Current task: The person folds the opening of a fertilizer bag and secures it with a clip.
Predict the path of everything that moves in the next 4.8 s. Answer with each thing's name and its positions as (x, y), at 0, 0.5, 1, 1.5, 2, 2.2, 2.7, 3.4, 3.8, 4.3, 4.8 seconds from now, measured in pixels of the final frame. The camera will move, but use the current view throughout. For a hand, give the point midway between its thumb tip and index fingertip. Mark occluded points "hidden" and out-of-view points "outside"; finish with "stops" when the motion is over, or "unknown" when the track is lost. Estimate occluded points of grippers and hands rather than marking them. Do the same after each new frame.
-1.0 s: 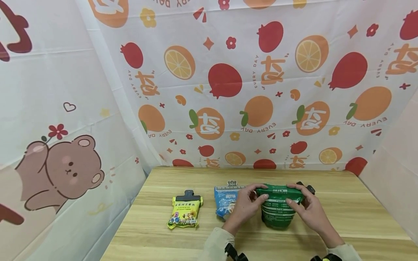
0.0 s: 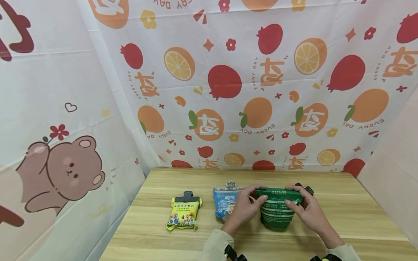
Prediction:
left hand: (257, 193) (257, 194) (257, 195) (257, 196) (260, 196) (262, 196) (266, 197) (264, 198) (262, 197) (262, 198) (260, 202)
right hand: (276, 196) (276, 196) (276, 197) (276, 201) (274, 200) (273, 198) (267, 197) stops

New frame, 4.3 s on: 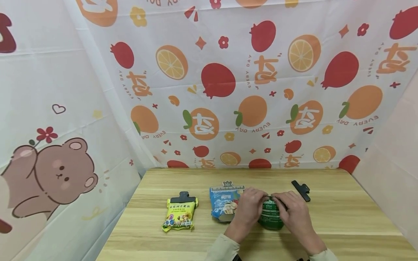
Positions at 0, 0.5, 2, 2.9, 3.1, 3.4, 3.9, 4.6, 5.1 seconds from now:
left hand: (258, 198) (256, 201) (251, 199) (250, 199) (250, 198) (249, 197) (248, 197) stops
right hand: (263, 199) (263, 200) (269, 200) (270, 200) (271, 201) (272, 200) (274, 199) (278, 200) (279, 200)

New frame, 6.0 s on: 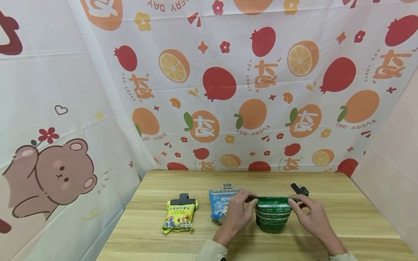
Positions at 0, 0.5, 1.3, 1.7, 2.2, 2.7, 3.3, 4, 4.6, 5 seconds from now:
right hand: (278, 201) (263, 197) (245, 202) (246, 202) (250, 203) (252, 202) (255, 203) (257, 203) (263, 203) (266, 205)

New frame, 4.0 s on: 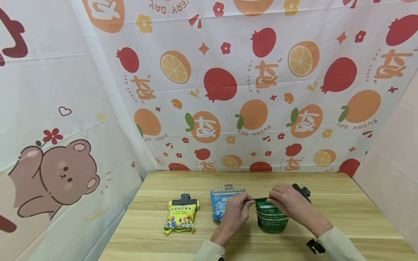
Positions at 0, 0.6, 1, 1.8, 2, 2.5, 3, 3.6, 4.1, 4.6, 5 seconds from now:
left hand: (245, 202) (244, 202) (245, 202) (245, 202) (245, 202) (244, 202) (244, 202) (245, 202) (252, 201) stops
right hand: (258, 203) (264, 203) (267, 205) (272, 203) (274, 203) (275, 203) (280, 203) (284, 205) (286, 206) (287, 206) (289, 208)

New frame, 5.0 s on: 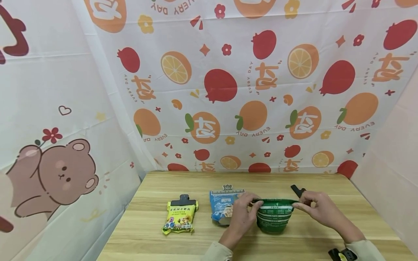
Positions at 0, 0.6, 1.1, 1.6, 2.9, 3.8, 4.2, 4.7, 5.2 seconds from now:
black bag clip: (298, 191) (298, 191) (298, 191) (298, 191) (302, 195) (305, 197) (305, 191) (305, 183) (299, 176)
right hand: (288, 209) (297, 193) (299, 182) (300, 185) (296, 195) (298, 195) (298, 192) (298, 183) (293, 176)

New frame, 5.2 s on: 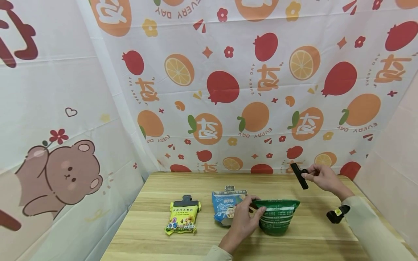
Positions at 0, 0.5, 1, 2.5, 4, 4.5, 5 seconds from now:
black bag clip: (300, 175) (289, 177) (282, 180) (278, 198) stops
right hand: (295, 177) (285, 178) (275, 182) (271, 201) (269, 200) (267, 179) (282, 190)

